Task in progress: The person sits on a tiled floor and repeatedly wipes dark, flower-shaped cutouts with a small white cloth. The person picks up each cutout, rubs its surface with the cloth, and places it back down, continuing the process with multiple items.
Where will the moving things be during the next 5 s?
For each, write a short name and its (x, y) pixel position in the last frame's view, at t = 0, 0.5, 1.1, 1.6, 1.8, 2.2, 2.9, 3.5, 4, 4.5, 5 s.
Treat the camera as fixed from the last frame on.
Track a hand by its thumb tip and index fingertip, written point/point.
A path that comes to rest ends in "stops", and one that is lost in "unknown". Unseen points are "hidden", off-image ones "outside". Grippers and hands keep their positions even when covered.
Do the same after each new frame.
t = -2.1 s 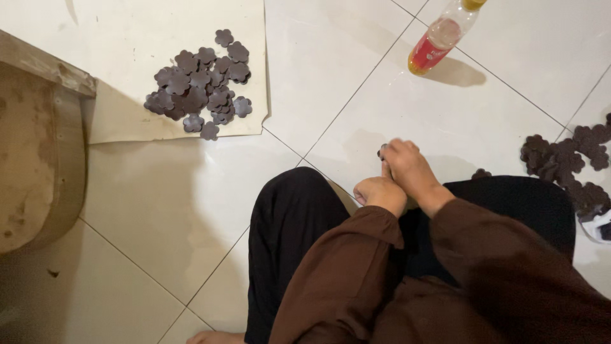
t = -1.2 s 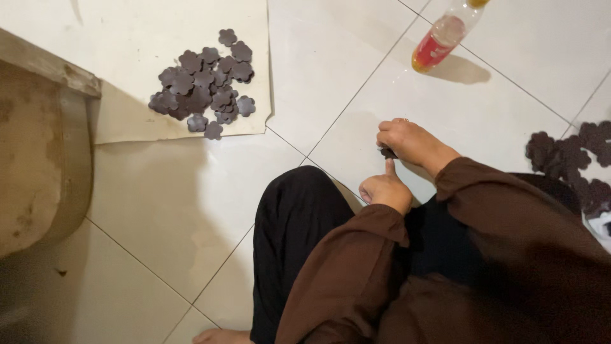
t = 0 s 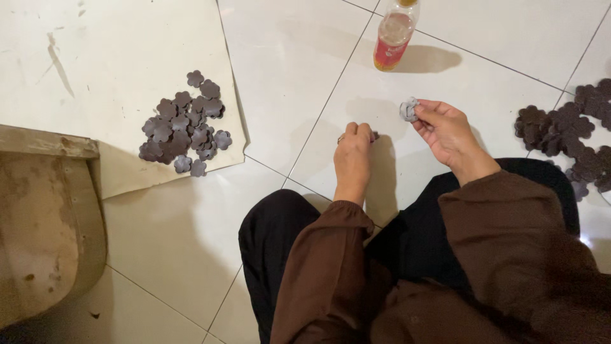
small white cloth: (409, 110) (375, 141) (387, 141) (379, 141) (379, 144) (383, 142) (389, 139) (410, 124) (456, 142) (504, 161) (553, 181)
dark flower-shaped cutout: (374, 137) (372, 146) (380, 140) (382, 145) (381, 147) (382, 146) (384, 143) (386, 138) (391, 137) hidden hidden
left hand: (367, 146)/(368, 141) (376, 186)/(375, 149) (391, 184)/(380, 145) (396, 183)/(383, 144) (399, 191)/(384, 147) (402, 188)/(387, 147) (402, 185)/(385, 145) (395, 179)/(387, 147) (380, 132)/(374, 125) (223, 109)/(205, 116) (318, 152)/(288, 126)
right hand: (420, 109)/(416, 105) (382, 147)/(382, 143) (390, 142)/(389, 138) (382, 140)/(378, 139) (385, 143)/(379, 140) (382, 142)/(378, 140) (393, 130)/(390, 127) (416, 116)/(416, 111) (512, 113)/(513, 105) outside (553, 168)/(542, 150)

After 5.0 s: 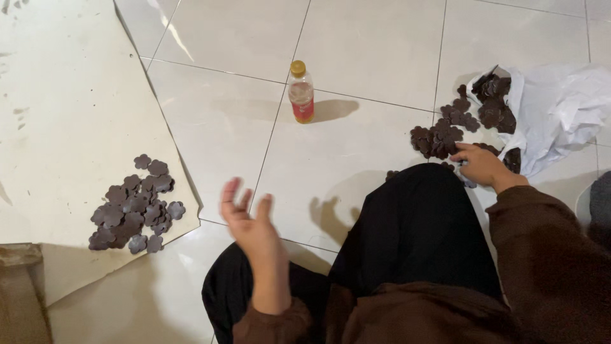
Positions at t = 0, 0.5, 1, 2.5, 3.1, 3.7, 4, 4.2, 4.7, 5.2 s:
small white cloth: (466, 179) (401, 135) (348, 167) (331, 185) (342, 190) (336, 188) (333, 190) (337, 192) (353, 166) (343, 168)
dark flower-shaped cutout: hidden (392, 119) (331, 183) (337, 189) (335, 185) (332, 187) (331, 187) (335, 185) (338, 187) (330, 179)
left hand: (267, 198)/(235, 182) (315, 203)/(311, 194) (330, 209)/(328, 193) (344, 219)/(336, 192) (348, 221)/(333, 190) (344, 215)/(333, 187) (345, 219)/(335, 192) (345, 217)/(340, 204) (328, 187)/(327, 181) (333, 182)/(322, 181)
right hand: (461, 168)/(450, 157) (409, 138)/(399, 128) (350, 166)/(346, 161) (333, 181)/(334, 181) (347, 189)/(343, 188) (341, 179)/(333, 177) (339, 181)/(332, 178) (343, 192)/(336, 190) (362, 162)/(354, 157) (350, 162)/(344, 157)

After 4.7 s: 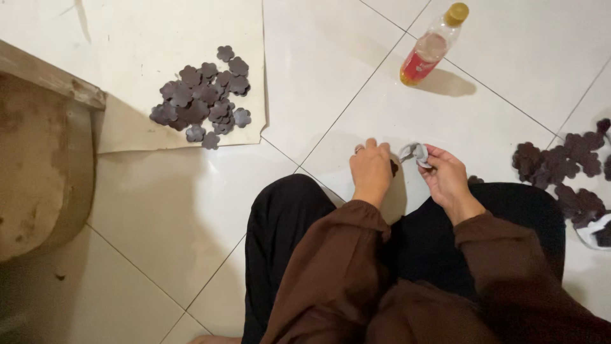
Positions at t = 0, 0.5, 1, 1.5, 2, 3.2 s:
small white cloth: (417, 154) (408, 151) (412, 153) (404, 141) (407, 145) (401, 139)
dark flower-shaped cutout: (393, 167) (387, 156) (383, 146) hidden hidden (386, 153)
left hand: (383, 163)/(385, 157) (389, 161)/(378, 155) (386, 151)/(374, 145) (405, 139)/(396, 138) (404, 150)/(401, 142) (386, 185)/(381, 163)
right hand: (429, 154)/(423, 145) (419, 149)/(415, 141) (411, 150)/(410, 139) (414, 147)/(411, 140) (413, 147)/(412, 140) (410, 140)/(404, 135)

